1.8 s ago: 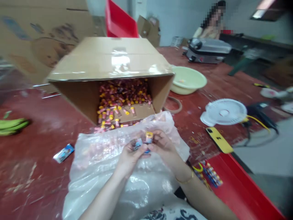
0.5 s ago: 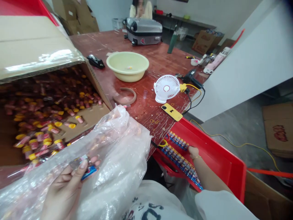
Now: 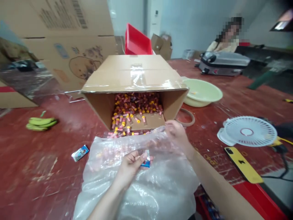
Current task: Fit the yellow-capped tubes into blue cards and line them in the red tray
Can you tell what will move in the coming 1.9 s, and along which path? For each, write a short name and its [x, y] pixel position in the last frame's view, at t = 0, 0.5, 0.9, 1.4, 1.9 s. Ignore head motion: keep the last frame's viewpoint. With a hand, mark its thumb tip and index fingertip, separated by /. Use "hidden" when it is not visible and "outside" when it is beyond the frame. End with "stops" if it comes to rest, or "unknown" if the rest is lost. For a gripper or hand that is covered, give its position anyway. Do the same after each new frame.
yellow-capped pink tube: [144, 120] [146, 125] [158, 134] [157, 136] [155, 142]
left hand: [149, 153]/[149, 157] [142, 154]/[142, 161] [148, 158]/[143, 166] [149, 159]/[148, 155] [152, 162]/[148, 155]
right hand: [167, 128]/[166, 124] [142, 127]/[142, 119] [151, 145]/[154, 134] [152, 147]/[152, 137] [150, 149]/[152, 139]

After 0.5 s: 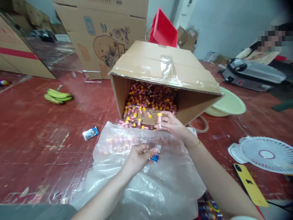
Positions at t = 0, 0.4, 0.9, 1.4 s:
stack of blue cards: [154, 153] [160, 155] [162, 155] [163, 156]
yellow-capped pink tube: [159, 120] [176, 133] [174, 134] [170, 139]
left hand: [160, 149]/[156, 155] [165, 154]/[158, 160] [167, 155]/[164, 150] [169, 159]/[164, 151]
right hand: [159, 122]/[160, 114] [175, 142]/[181, 132] [174, 144]/[177, 135] [172, 146]/[176, 137]

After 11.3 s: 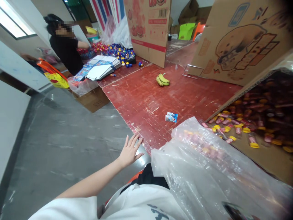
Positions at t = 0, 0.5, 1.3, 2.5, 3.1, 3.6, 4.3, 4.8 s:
stack of blue cards: hidden hidden outside outside [284, 193] [285, 197] [269, 175] [274, 177]
yellow-capped pink tube: hidden hidden hidden hidden [282, 153] [282, 153] [248, 149] outside
left hand: [143, 153]/[143, 139] [149, 127]/[149, 140] outside/[282, 158] outside outside outside outside/[280, 186] outside/[285, 193]

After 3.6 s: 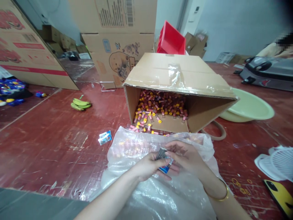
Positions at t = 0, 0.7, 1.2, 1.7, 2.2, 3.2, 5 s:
stack of blue cards: [164, 161] [157, 151] [157, 152] [157, 151] [162, 153] [170, 158] [173, 154]
yellow-capped pink tube: [155, 133] [156, 132] [176, 137] [167, 150] [176, 155] [190, 165] hidden
single blue card: hidden hidden hidden [163, 159] [171, 163] [179, 169] hidden
left hand: [175, 161]/[177, 164] [167, 151]/[165, 151] [170, 158]/[165, 157] [172, 149]/[172, 149] [179, 154]/[177, 152] [181, 155]/[181, 158] [187, 159]/[178, 155]
right hand: [167, 151]/[165, 148] [158, 136]/[153, 131] [176, 144]/[179, 135] [163, 169]/[168, 145] [168, 169]/[175, 148] [193, 162]/[194, 161] outside

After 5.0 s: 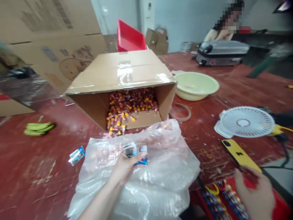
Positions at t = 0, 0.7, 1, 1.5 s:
stack of blue cards: [136, 153] [122, 156] [131, 156] [134, 157]
yellow-capped pink tube: [132, 118] [136, 117] [151, 132] [147, 140]
left hand: [146, 152]/[143, 151] [132, 155]/[130, 155] [141, 158]/[137, 159] [146, 163]/[137, 162]
right hand: [238, 167]/[240, 162] [130, 119]/[132, 118] [143, 136]/[146, 132] [137, 145]/[140, 142]

